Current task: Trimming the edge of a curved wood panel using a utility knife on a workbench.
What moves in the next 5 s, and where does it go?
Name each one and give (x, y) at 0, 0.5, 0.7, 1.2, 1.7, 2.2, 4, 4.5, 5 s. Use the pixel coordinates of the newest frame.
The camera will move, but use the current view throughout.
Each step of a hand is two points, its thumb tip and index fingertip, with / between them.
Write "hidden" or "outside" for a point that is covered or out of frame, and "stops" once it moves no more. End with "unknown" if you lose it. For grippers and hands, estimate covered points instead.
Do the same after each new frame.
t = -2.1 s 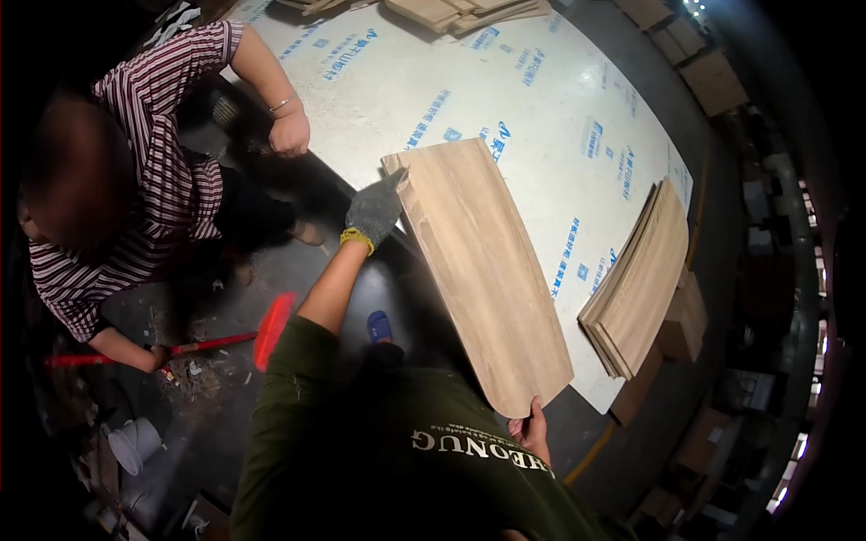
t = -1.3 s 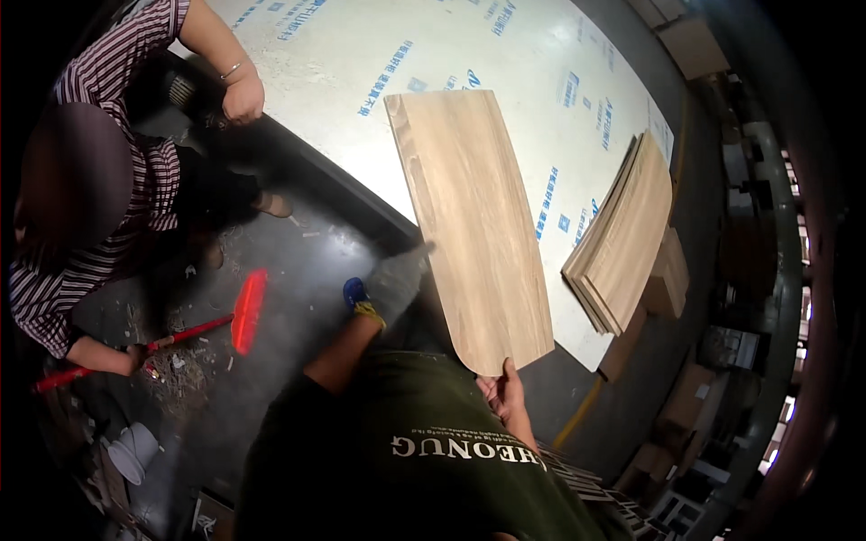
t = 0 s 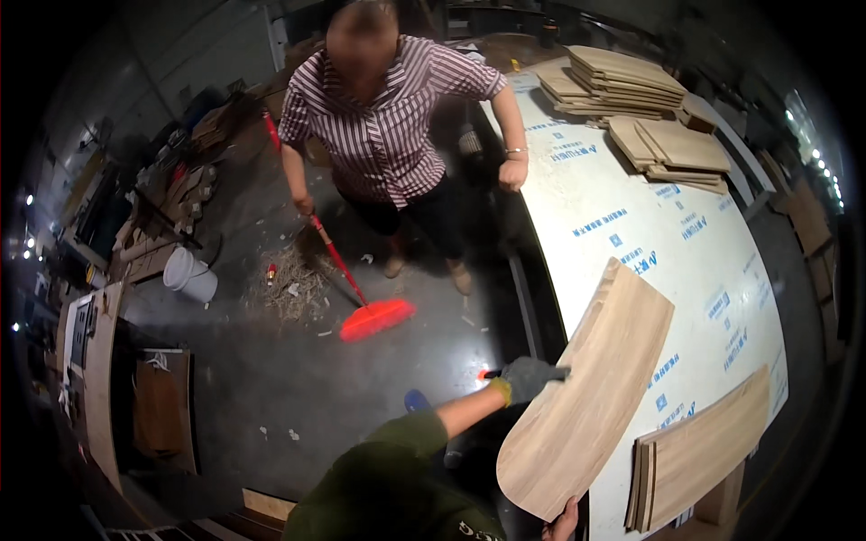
curved wood panel: (591, 390) (610, 348) (599, 327) (605, 333) stops
orange and black utility knife: (495, 373) (411, 458) (399, 430) (407, 382) (414, 383) (417, 388) (442, 400) (410, 354) hidden
left hand: (548, 385)/(565, 379) (439, 426)/(447, 420) (423, 412)/(435, 408) (433, 366)/(442, 354) (448, 368)/(453, 361) (454, 370)/(455, 368) (476, 385)/(476, 390) (430, 356)/(427, 352) (416, 369)/(421, 366)
right hand: (575, 499)/(572, 494) (573, 431)/(565, 425) (580, 431)/(573, 417) outside/(332, 383) outside/(466, 496) (623, 521)/(571, 467) unknown

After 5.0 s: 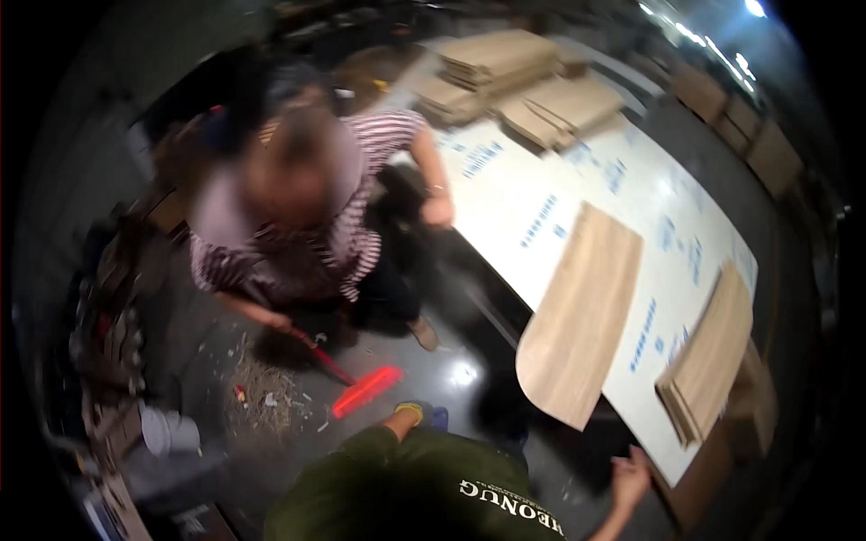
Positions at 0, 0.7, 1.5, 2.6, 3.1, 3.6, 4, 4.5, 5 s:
orange and black utility knife: hidden hidden (452, 484) (453, 447) (460, 439) (468, 429) (476, 421) (487, 421) (498, 421)
left hand: (425, 422)/(426, 416) (462, 441)/(458, 427) (465, 454)/(465, 453) (498, 454)/(505, 445) (484, 430)/(482, 424) (488, 337)/(495, 316) (506, 384)/(506, 381) (527, 396)/(523, 381) (518, 359)/(513, 338)
right hand: (632, 461)/(644, 450) (574, 225)/(587, 191) (719, 304)/(742, 281) (570, 343)/(576, 311) (654, 392)/(652, 387) (568, 339)/(568, 310) unknown

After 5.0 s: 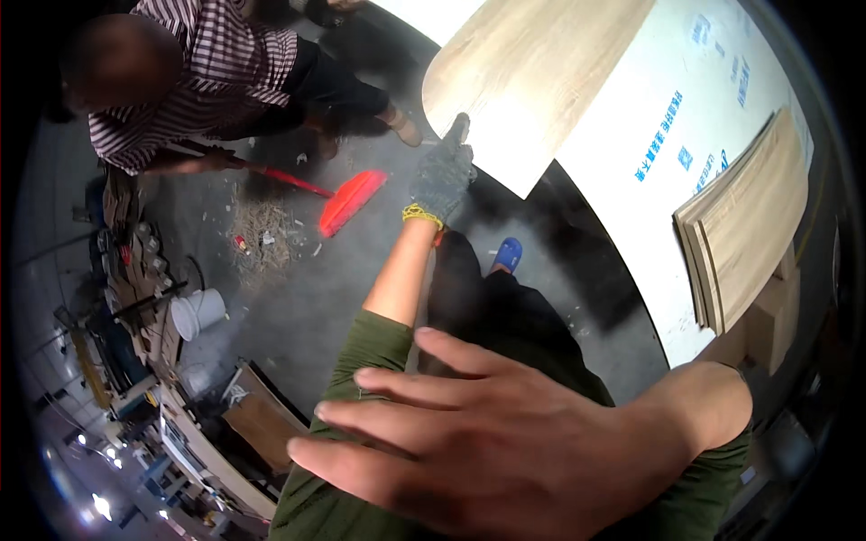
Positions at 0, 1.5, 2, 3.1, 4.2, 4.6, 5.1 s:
curved wood panel: (534, 65) (534, 65) (534, 65) (513, 20) outside outside (699, 3)
orange and black utility knife: (440, 235) (481, 306) hidden (416, 245) hidden hidden hidden
left hand: (466, 152)/(463, 124) (529, 282)/(523, 282) (482, 191)/(485, 170) (407, 183)/(414, 179) (535, 150)/(518, 140) (552, 166)/(539, 151) (541, 177)/(534, 156)
right hand: outside/(321, 451) (537, 133)/(546, 90) unknown

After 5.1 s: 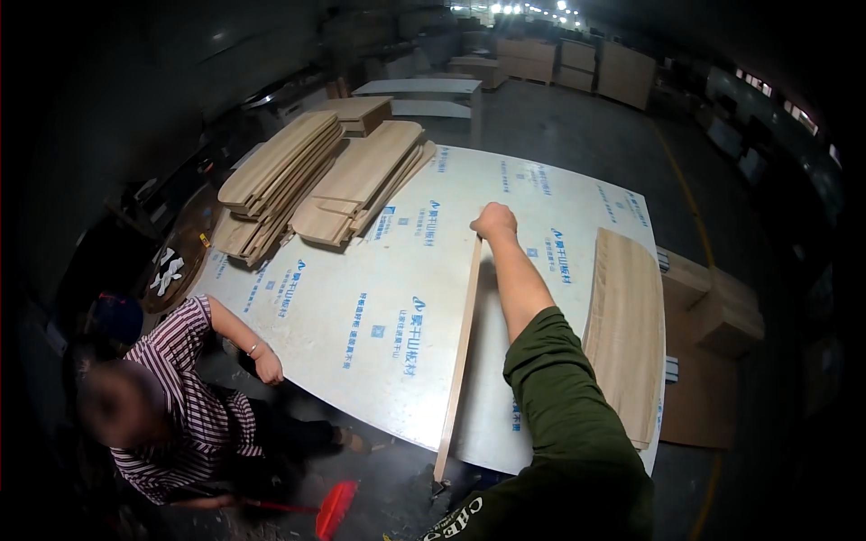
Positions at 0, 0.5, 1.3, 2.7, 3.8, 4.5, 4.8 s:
curved wood panel: (463, 345) (461, 360) (526, 393) (448, 395) (456, 404) stops
orange and black utility knife: hidden hidden hidden outside (434, 521) stops
left hand: (442, 484)/(433, 475) (409, 490)/(399, 477) (391, 361)/(390, 347) outside (438, 531)/(422, 519) (434, 530)/(419, 515) (431, 527)/(416, 512)
right hand: (480, 225)/(485, 220) (524, 252)/(521, 259) (600, 485)/(595, 477) (427, 494)/(421, 489) (450, 476)/(433, 481) stops

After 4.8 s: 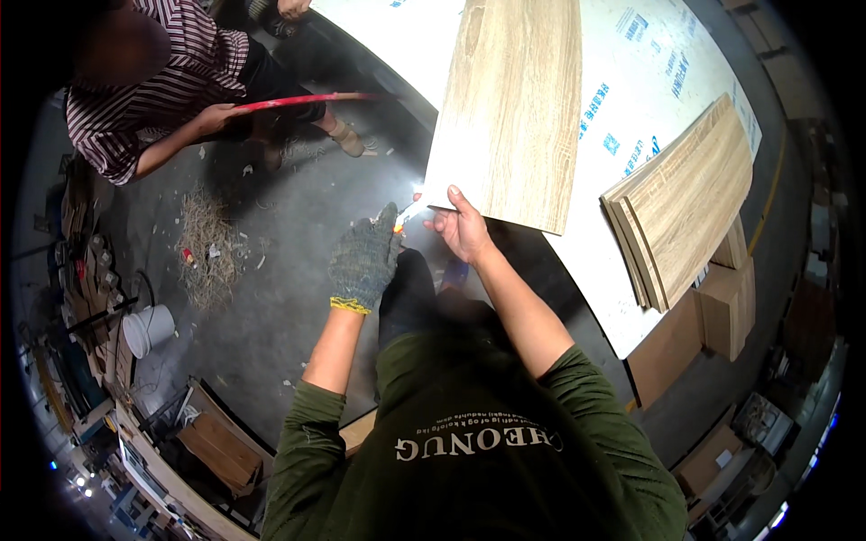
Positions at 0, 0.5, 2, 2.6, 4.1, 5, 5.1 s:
curved wood panel: (510, 105) (511, 106) (524, 158) (518, 159) (556, 174) stops
orange and black utility knife: (401, 223) (412, 169) (431, 187) (417, 131) (443, 123) (449, 127) (471, 158)
stack of curved wood panels: (681, 204) (681, 204) (681, 204) (681, 204) (698, 186) (707, 149) (706, 155)
left hand: (397, 235)/(390, 207) (403, 185)/(398, 159) (423, 199)/(417, 175) (410, 143)/(403, 121) (449, 146)/(433, 107) (456, 155)/(447, 107) (487, 183)/(468, 144)
right hand: (452, 184)/(428, 186) (449, 185)/(426, 185) (494, 312)/(475, 308) (490, 314)/(471, 313) (640, 219)/(631, 216) (665, 178)/(658, 180) (652, 170)/(650, 169)

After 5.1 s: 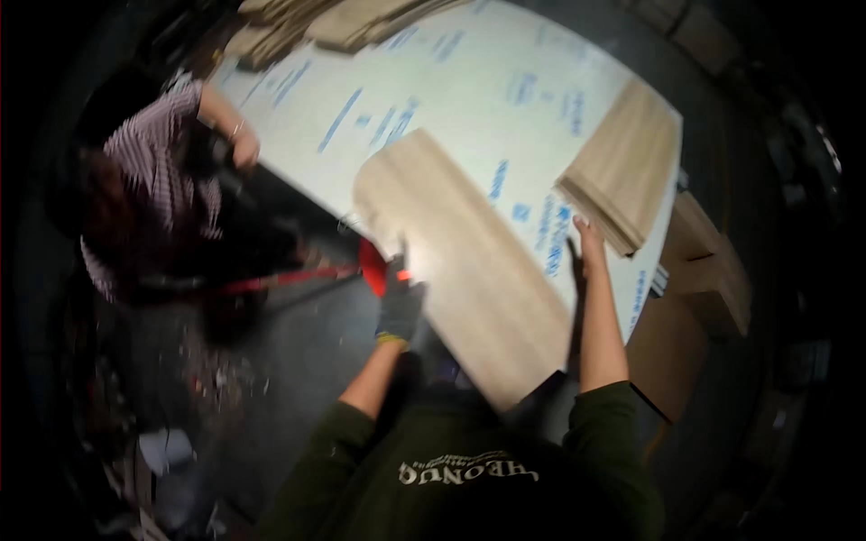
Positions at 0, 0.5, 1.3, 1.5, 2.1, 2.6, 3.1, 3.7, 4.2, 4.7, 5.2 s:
curved wood panel: (463, 268) (479, 274) (474, 274) (473, 274) (472, 270) (477, 296) (469, 290) (471, 290) (477, 293) (478, 303) (484, 301)
orange and black utility knife: (403, 272) (425, 329) (395, 315) (389, 307) (367, 272) (378, 334) (371, 329) (366, 303) (375, 273) (379, 282) (385, 253)
left hand: (422, 289)/(397, 260) (426, 342)/(413, 328) (400, 323)/(382, 305) (391, 319)/(375, 299) (369, 283)/(358, 267) (375, 345)/(364, 323) (371, 339)/(361, 314) (365, 312)/(358, 289) (374, 283)/(371, 258) (375, 291)/(370, 270) (382, 260)/(378, 240)
right hand: (569, 217)/(572, 215) (472, 245)/(507, 217) unknown

